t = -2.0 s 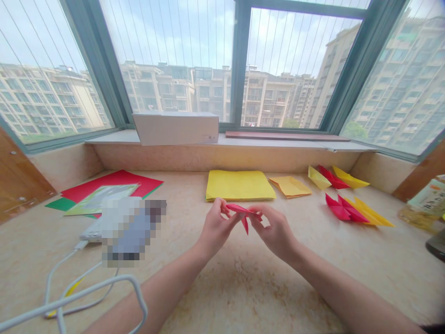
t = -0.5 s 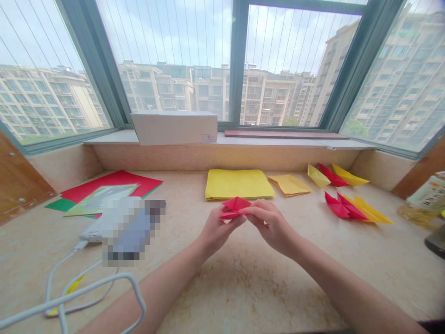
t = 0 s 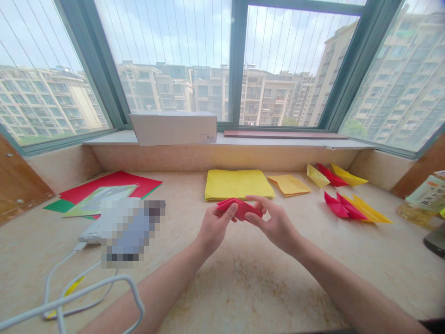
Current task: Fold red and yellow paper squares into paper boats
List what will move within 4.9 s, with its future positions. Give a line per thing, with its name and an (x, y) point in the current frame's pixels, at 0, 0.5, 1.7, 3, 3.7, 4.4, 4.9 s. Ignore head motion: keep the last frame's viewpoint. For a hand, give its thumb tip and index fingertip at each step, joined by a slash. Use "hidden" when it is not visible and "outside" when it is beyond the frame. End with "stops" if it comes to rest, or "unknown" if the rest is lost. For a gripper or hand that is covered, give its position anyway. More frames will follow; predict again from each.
red folded paper boat: (239, 209) (234, 206) (248, 210) (249, 206) (245, 217) (240, 214) (240, 216)
left hand: (239, 205)/(243, 209) (235, 202)/(237, 204) (247, 212)/(246, 227) (243, 210)/(244, 223) (248, 213)/(244, 227) (240, 204)/(244, 214) (242, 208)/(241, 206)
right hand: (246, 214)/(245, 200) (248, 210)/(248, 210) (258, 197)/(255, 200) (258, 195)/(256, 198) (259, 196)/(249, 212) (248, 208)/(249, 190) (244, 217)/(244, 204)

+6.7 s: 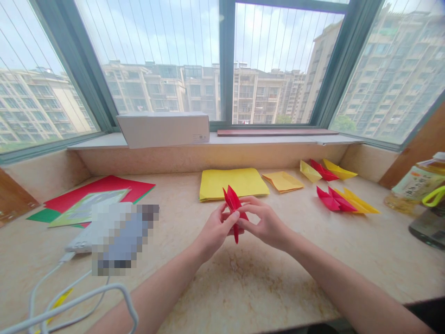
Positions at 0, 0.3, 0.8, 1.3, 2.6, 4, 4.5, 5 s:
red folded paper boat: (234, 210) (234, 206) (237, 203) (238, 204) (240, 211) (236, 227) (230, 216) (241, 199)
left hand: (242, 210)/(241, 204) (240, 208)/(240, 203) (240, 212)/(239, 199) (244, 216)/(241, 203) (247, 232)/(243, 203) (239, 228)/(238, 228) (231, 215)/(233, 217) (218, 203)/(221, 199)
right hand: (239, 219)/(234, 217) (241, 216)/(235, 214) (244, 211)/(241, 207) (244, 212)/(239, 207) (245, 212)/(241, 213) (240, 226)/(240, 230) (241, 218)/(237, 213) (255, 204)/(255, 208)

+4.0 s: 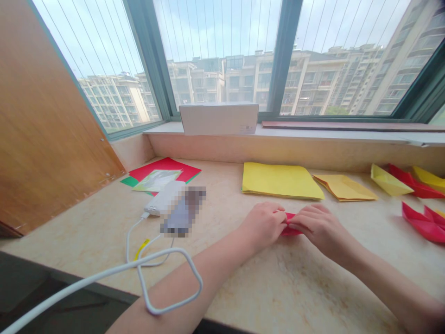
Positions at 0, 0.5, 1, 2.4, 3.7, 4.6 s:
red folded paper boat: (290, 225) (285, 211) (296, 196) hidden outside outside
large yellow paper sheet: (280, 180) (280, 180) (280, 180) (280, 180) (283, 184) (291, 168)
left hand: (289, 226)/(286, 226) (281, 211)/(282, 213) (268, 195)/(269, 192) (250, 193)/(253, 189) (247, 180)/(247, 189) (251, 173)/(253, 172)
right hand: (291, 224)/(289, 229) (292, 217)/(287, 210) (310, 204)/(308, 209) (420, 194)/(425, 196) (322, 188)/(323, 179) (331, 191)/(327, 181)

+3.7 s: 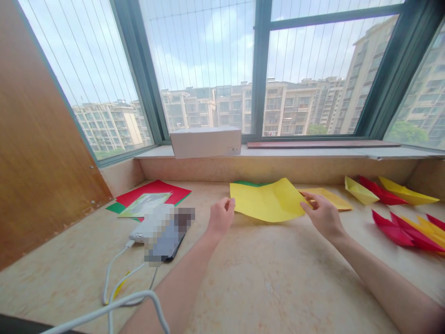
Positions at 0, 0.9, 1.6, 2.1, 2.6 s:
large yellow paper sheet: (268, 201) (271, 186) (263, 187) (258, 184) (254, 187)
left hand: (233, 200)/(235, 208) (235, 193)/(238, 192) (233, 195)/(233, 194) (249, 204)/(248, 197) (250, 205)/(250, 202)
right hand: (302, 203)/(303, 194) (308, 206)/(304, 196) (305, 198)/(305, 194) (291, 213)/(284, 209) (294, 213)/(288, 207)

